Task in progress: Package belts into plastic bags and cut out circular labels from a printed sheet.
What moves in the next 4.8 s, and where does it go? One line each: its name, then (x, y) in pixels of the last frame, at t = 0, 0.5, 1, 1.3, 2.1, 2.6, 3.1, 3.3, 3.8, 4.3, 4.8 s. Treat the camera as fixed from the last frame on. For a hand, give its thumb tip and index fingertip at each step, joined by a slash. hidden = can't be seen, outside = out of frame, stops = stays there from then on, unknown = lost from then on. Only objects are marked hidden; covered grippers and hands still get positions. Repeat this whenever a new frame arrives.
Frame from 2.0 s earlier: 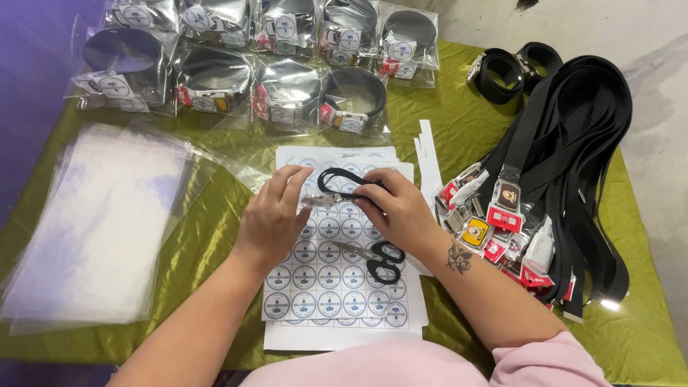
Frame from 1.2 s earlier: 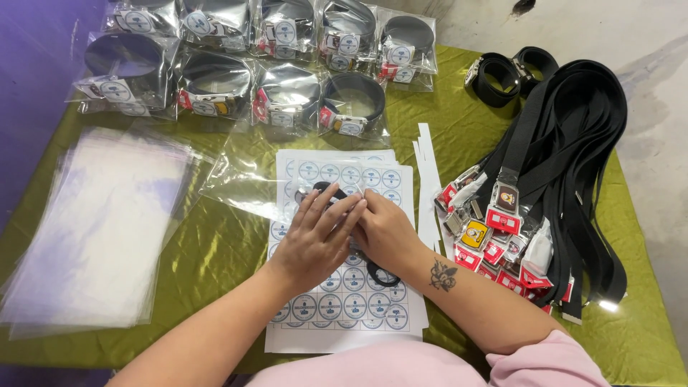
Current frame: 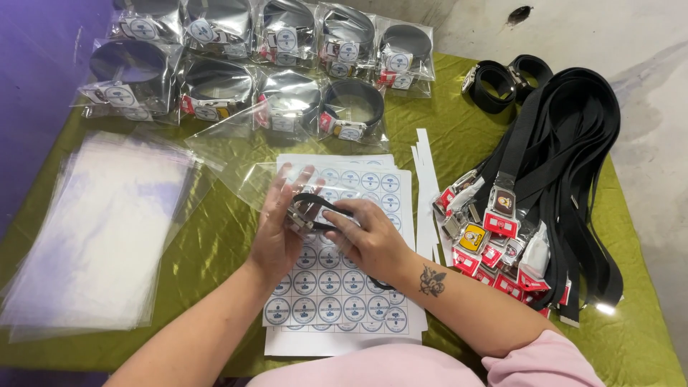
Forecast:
coiled black belt with silver buckle: (317, 213) (312, 200) (331, 195) (314, 203) (333, 199) (317, 200) (317, 199) (314, 198) (310, 196) stops
clear plastic bag: (277, 175) (287, 181) (315, 192) (311, 204) (326, 211) (323, 211) (327, 212) (325, 210) stops
left hand: (289, 184)/(292, 164) (303, 193)/(313, 196) (232, 188)/(288, 173) (259, 187)/(288, 166) (263, 235)/(293, 168) (261, 200)/(308, 178) (261, 201)/(303, 174) (255, 199)/(296, 175) (254, 201)/(294, 172) (259, 199)/(295, 173) (267, 191)/(304, 176)
right hand: (328, 230)/(325, 211) (328, 240)/(322, 217) (339, 235)/(331, 225) (333, 239)/(325, 230) (347, 240)/(342, 235) (331, 246)/(331, 227) (333, 239)/(330, 226) (333, 234)/(332, 218) (337, 237)/(331, 225) (341, 236)/(347, 202) (337, 229)/(333, 204)

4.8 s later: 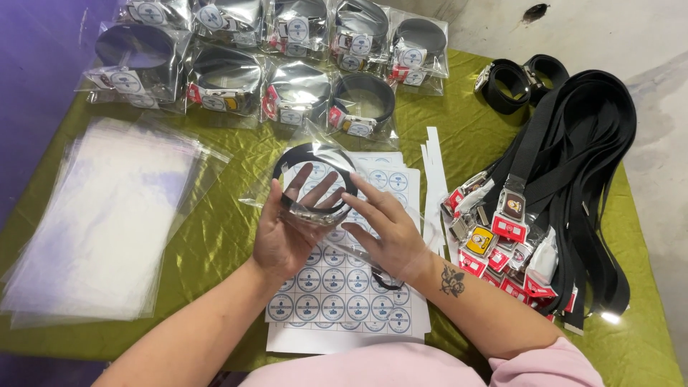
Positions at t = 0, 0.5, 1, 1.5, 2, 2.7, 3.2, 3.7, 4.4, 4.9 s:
coiled black belt with silver buckle: (315, 184) (328, 189) (327, 189) (329, 188) (340, 180) (311, 174) (303, 167) stops
clear plastic bag: (326, 201) (338, 209) (341, 211) (344, 211) (367, 201) (337, 177) (333, 169) stops
black-handled scissors: (382, 277) (382, 277) (382, 277) (382, 277) (382, 277) (382, 277) (382, 277) (376, 240) (366, 241) (384, 220)
sheet of round blue labels: (328, 270) (328, 270) (328, 270) (328, 270) (328, 270) (328, 270) (328, 270) (328, 270) (328, 270) (340, 259)
left hand: (273, 180)/(311, 166) (277, 183)/(330, 176) (307, 198)/(339, 182) (339, 225)/(326, 178) (268, 162)/(312, 167) (286, 170)/(289, 173) (275, 167)/(264, 174) (312, 240)/(316, 208) (283, 245)/(255, 236) (287, 255)/(286, 252)
right hand: (343, 221)/(341, 195) (344, 223)/(337, 207) (342, 223)/(337, 208) (338, 233)/(334, 212) (356, 212)/(353, 195) (383, 196)/(375, 189) (435, 159)/(429, 151) (391, 260)/(390, 244) (383, 257)/(381, 240) (390, 236)/(390, 217)

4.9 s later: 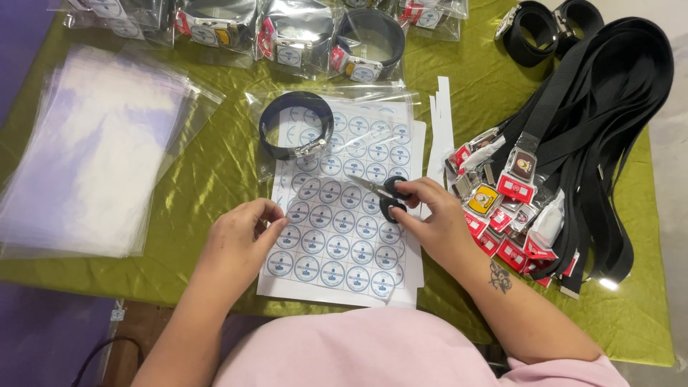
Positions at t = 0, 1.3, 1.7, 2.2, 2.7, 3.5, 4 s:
black-handled scissors: (385, 193) hidden (454, 110) (507, 90) (487, 122) (473, 130) (468, 131)
left hand: (281, 223)/(281, 220) (318, 58)/(321, 106) (284, 43)/(290, 97) (267, 69)/(271, 127) (277, 85)/(279, 140) (273, 89)/(277, 136) (278, 80)/(286, 118)
right hand: (392, 209)/(394, 188) (447, 130)/(455, 120) (392, 187)/(392, 171) (416, 201)/(379, 181) (408, 218)/(378, 186) (394, 213)/(382, 194) (384, 201)/(385, 195)

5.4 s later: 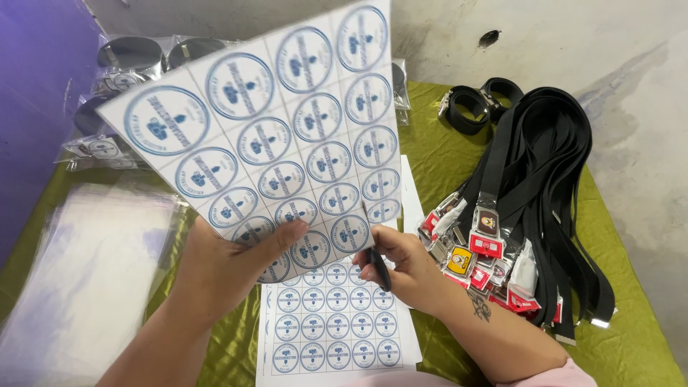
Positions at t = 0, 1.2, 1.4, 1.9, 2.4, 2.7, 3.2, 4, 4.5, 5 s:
black-handled scissors: (374, 253) (383, 256) (384, 259) (389, 256) (390, 256) (396, 246) (396, 239) (384, 279) stops
sheet of round blue labels: (288, 151) (312, 160) (313, 161) (328, 178) (328, 180) (339, 191) (333, 188) (298, 292) (310, 302) (317, 301)
left hand: (299, 230)/(293, 222) (313, 240)/(310, 232) (314, 243)/(312, 227) (323, 254)/(327, 220) (326, 254)/(331, 219) (332, 263)/(337, 226) (320, 308)/(353, 248) (281, 274)/(310, 219) (290, 278)/(319, 221) (292, 279)/(316, 221)
right hand: (360, 271)/(362, 260) (364, 267)/(360, 238) (366, 264)/(363, 243) (362, 265)/(356, 236) (364, 260)/(364, 244) (367, 262)/(364, 234) (377, 261)/(369, 242) (384, 293)/(409, 282) (388, 288)/(411, 280) (390, 291)/(403, 284)

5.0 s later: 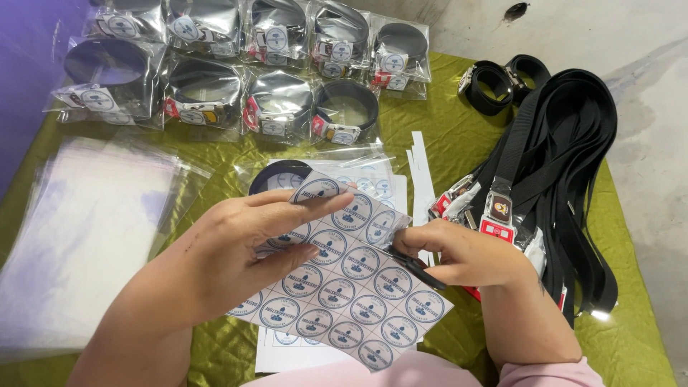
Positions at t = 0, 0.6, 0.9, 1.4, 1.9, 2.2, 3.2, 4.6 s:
sheet of round blue labels: (339, 277) (346, 284) (346, 282) (352, 292) (361, 300) (359, 294) (369, 307) (384, 320)
left hand: (312, 253)/(343, 194) (322, 261)/(356, 204) (323, 260)/(355, 200) (330, 264)/(367, 211) (338, 270)/(376, 215) (340, 267)/(376, 210) (351, 277)/(391, 216) (350, 278)/(393, 227)

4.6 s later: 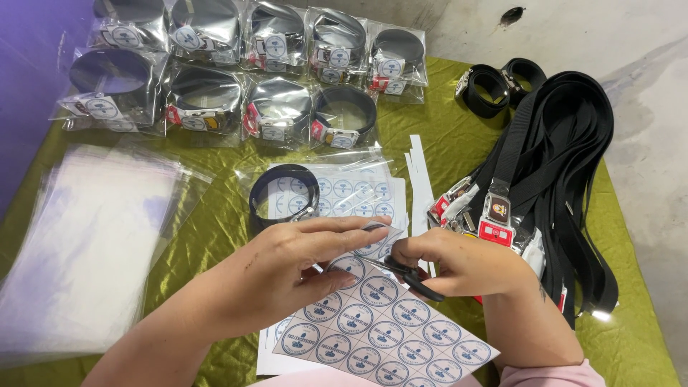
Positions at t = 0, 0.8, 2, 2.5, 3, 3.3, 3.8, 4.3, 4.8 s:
black-handled scissors: (400, 271) (400, 269) (419, 211) (453, 197) (414, 267) (402, 274) stops
sheet of round blue labels: (378, 320) (381, 318) (329, 297) stops
strip of round blue labels: hidden hidden (351, 238) (354, 230) (321, 230) (333, 249) (342, 256) stops
left hand: (346, 280)/(387, 229) (353, 278)/(391, 231) (363, 264)/(362, 155) (352, 244)/(383, 230) (331, 244)/(346, 181) (343, 263)/(363, 205) (354, 268)/(377, 213) (354, 270)/(378, 216) (354, 266)/(376, 209)
right hand: (402, 281)/(420, 276) (412, 269)/(422, 272) (384, 240)/(393, 220) (405, 210)/(426, 196) (436, 293)/(413, 287) (417, 304)/(399, 294) (412, 304)/(399, 292) stops

